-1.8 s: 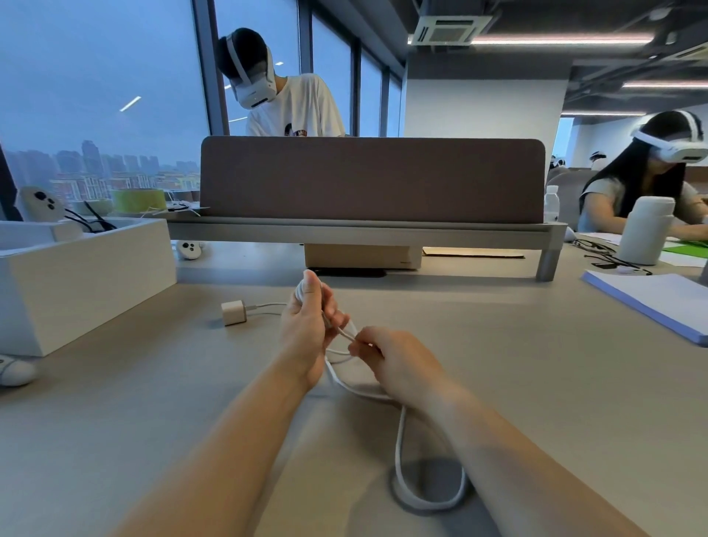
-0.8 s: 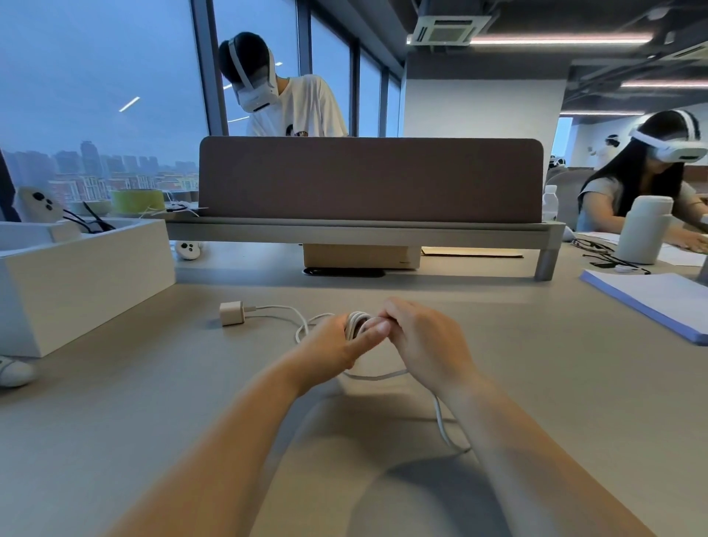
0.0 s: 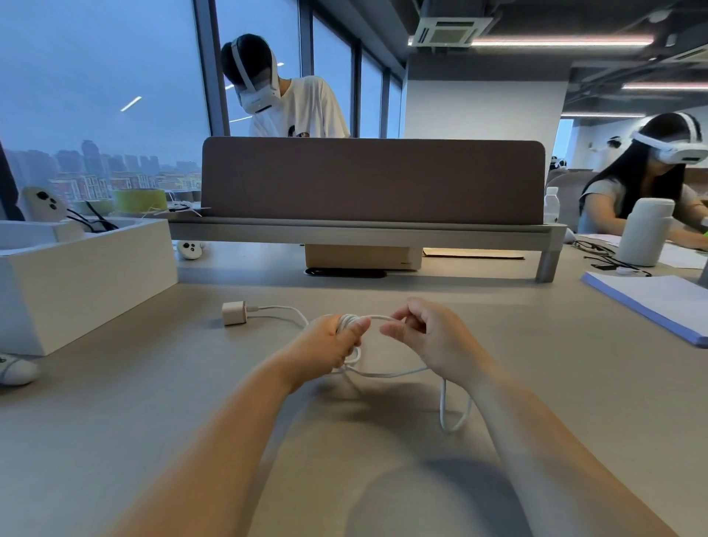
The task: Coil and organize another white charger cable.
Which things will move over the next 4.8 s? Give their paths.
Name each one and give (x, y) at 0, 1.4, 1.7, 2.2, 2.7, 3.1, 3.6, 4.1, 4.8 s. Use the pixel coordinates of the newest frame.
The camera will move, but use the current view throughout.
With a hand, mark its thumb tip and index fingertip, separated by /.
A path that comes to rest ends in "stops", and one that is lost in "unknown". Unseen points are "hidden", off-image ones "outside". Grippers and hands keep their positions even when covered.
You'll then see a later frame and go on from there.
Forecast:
white charger cable with plug adapter: (352, 338) (361, 340) (350, 339) (374, 330) (379, 327) (366, 345) (373, 325) (353, 338) (344, 338)
left hand: (370, 316)/(356, 346) (341, 296)/(337, 326) (305, 287)/(314, 313) (301, 292)/(309, 318) (297, 293)/(306, 321) (269, 291)/(286, 317) (271, 291)/(286, 320) (292, 295)/(308, 325) (313, 297)/(323, 326)
right hand: (377, 324)/(388, 326) (439, 306)/(442, 333) (404, 303)/(394, 355) (413, 287)/(422, 321) (458, 287)/(454, 299) (485, 295)/(471, 313) (481, 312)/(477, 324) (329, 369)/(353, 341) (344, 370)/(345, 362)

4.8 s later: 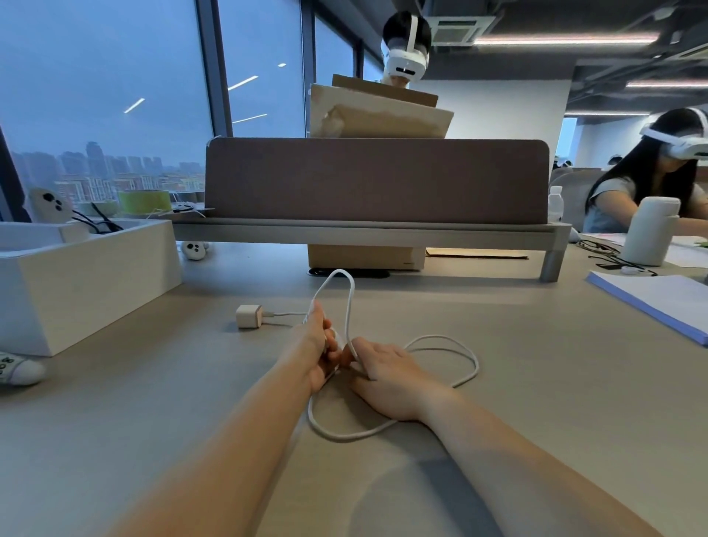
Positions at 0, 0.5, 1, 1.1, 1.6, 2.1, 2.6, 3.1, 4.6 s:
white charger cable with plug adapter: (348, 338) (396, 330) (425, 329) (427, 336) (464, 353) (456, 356) (460, 350) (470, 345) (453, 352)
left hand: (317, 297)/(327, 327) (327, 298)/(338, 327) (371, 309)/(368, 339) (369, 301)/(371, 334) (309, 281)/(328, 307) (310, 281)/(336, 302) (340, 294)/(342, 325) (379, 308)/(379, 349) (338, 286)/(354, 306)
right hand: (348, 370)/(349, 362) (395, 343)/(417, 314) (406, 290)/(410, 279) (428, 284)/(419, 291) (392, 319)/(393, 341) (354, 349)/(374, 377) (356, 341)/(366, 362) (381, 314)/(391, 334) (362, 324)/(370, 358)

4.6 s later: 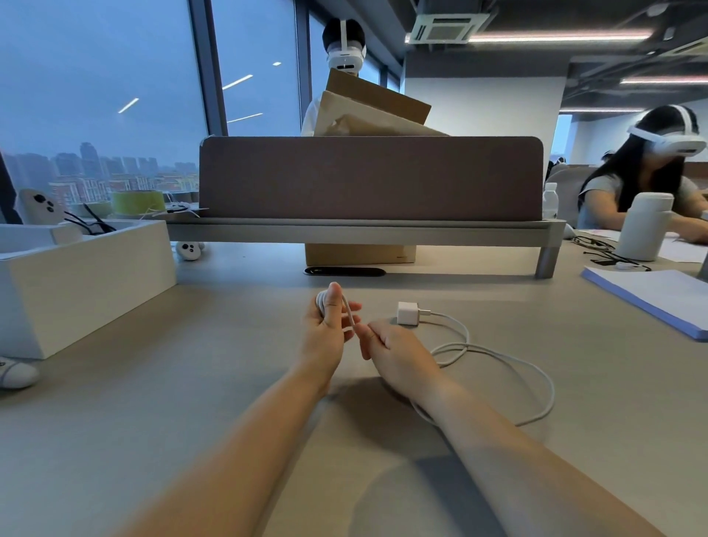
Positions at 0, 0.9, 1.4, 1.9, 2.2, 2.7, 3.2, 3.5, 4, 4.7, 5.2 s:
white charger cable with plug adapter: (448, 349) (451, 368) (469, 366) (467, 368) (469, 368) (454, 363) (426, 350) (426, 351) (398, 332) (384, 339) (384, 328)
left hand: (332, 285)/(349, 304) (334, 293)/(339, 327) (372, 307)/(374, 343) (383, 302)/(376, 348) (401, 337)/(380, 353) (349, 289)/(354, 328) (324, 280)/(348, 310) (320, 278)/(345, 314) (341, 289)/(338, 329) (380, 301)/(385, 353) (371, 303)/(369, 335)
right hand: (356, 322)/(365, 356) (353, 338)/(360, 350) (367, 316)/(383, 327) (371, 310)/(380, 329) (375, 311)/(388, 327) (366, 314)/(365, 341) (352, 342)/(353, 358) (346, 349)/(345, 352) (350, 341)/(355, 346) (378, 309)/(395, 326) (382, 306)/(378, 335)

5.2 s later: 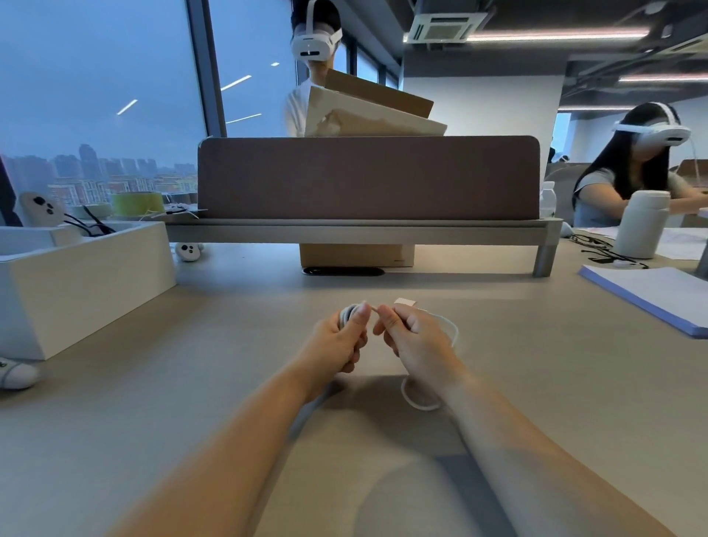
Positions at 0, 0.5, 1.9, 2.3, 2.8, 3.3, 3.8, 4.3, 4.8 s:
white charger cable with plug adapter: (382, 327) (376, 328) (357, 330) (359, 332) (361, 337) (370, 322) (384, 335) (378, 314) (358, 300)
left hand: (368, 302)/(366, 333) (355, 292)/(366, 313) (351, 299)/(340, 322) (358, 306)/(346, 333) (348, 303)/(336, 334) (370, 317)/(361, 352) (398, 316)/(383, 360) (388, 318)/(374, 345) (322, 275)/(327, 307)
right hand: (379, 305)/(375, 333) (363, 315)/(364, 355) (357, 343)/(371, 345) (395, 337)/(388, 339) (363, 343)/(378, 342) (383, 308)/(369, 314) (393, 321)/(387, 334) (392, 292)/(391, 267) (380, 306)/(389, 296)

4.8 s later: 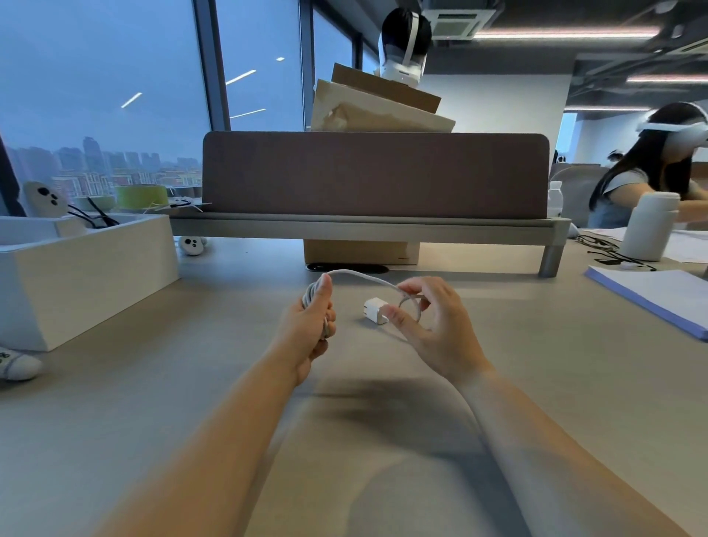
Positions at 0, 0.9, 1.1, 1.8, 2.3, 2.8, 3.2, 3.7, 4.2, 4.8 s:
white charger cable with plug adapter: (365, 297) (382, 309) (384, 315) (379, 301) (378, 321) (384, 319) (363, 313) (381, 322) (384, 331) (366, 323)
left hand: (329, 271)/(333, 304) (347, 282)/(346, 314) (333, 277)/(332, 308) (369, 300)/(359, 331) (396, 313)/(383, 344) (407, 315)/(393, 338) (359, 285)/(363, 317) (412, 325)/(394, 338) (403, 361)/(396, 327) (365, 343)/(352, 305)
right hand: (387, 304)/(396, 293) (435, 276)/(421, 290) (440, 281)/(426, 295) (428, 291)/(442, 253) (394, 298)/(387, 293) (397, 297)/(393, 304) (381, 304)/(383, 313) (401, 296)/(400, 305) (381, 306)/(383, 319) (369, 320)/(372, 334)

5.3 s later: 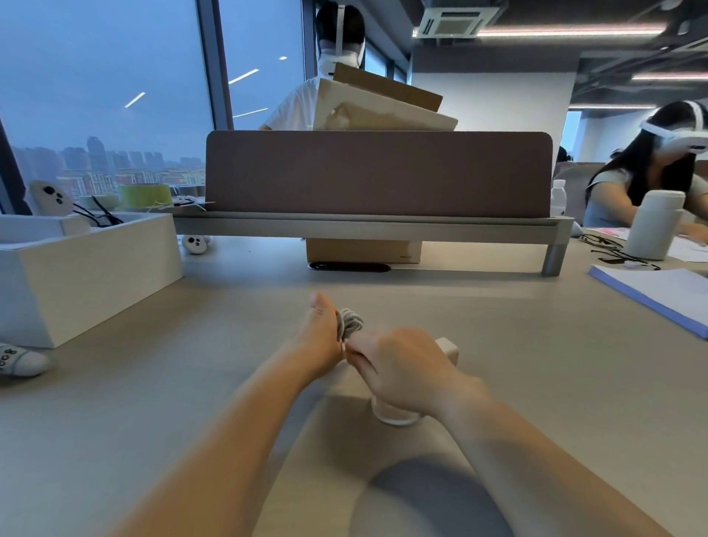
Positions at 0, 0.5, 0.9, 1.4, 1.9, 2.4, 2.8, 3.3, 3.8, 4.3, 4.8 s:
white charger cable with plug adapter: (354, 328) (379, 341) (389, 334) (389, 313) (376, 313) (377, 329) (399, 339) (393, 311) (360, 307) (369, 337) (382, 359)
left hand: (338, 333)/(329, 304) (391, 363)/(376, 329) (401, 355)/(375, 314) (389, 328)/(374, 319) (372, 319)/(356, 310) (369, 321)/(371, 321) (382, 327)/(393, 326) (382, 311)/(389, 300) (361, 298)/(350, 293) (364, 312)/(380, 295) (382, 329)/(387, 327)
right hand: (348, 347)/(353, 353) (368, 318)/(395, 324) (380, 299)/(384, 317) (383, 307)/(386, 327) (380, 326)/(377, 342) (376, 320)/(377, 330) (393, 305)/(402, 314) (399, 304)/(390, 326) (368, 326)/(371, 347) (371, 328)/(370, 336) (379, 313)/(386, 308)

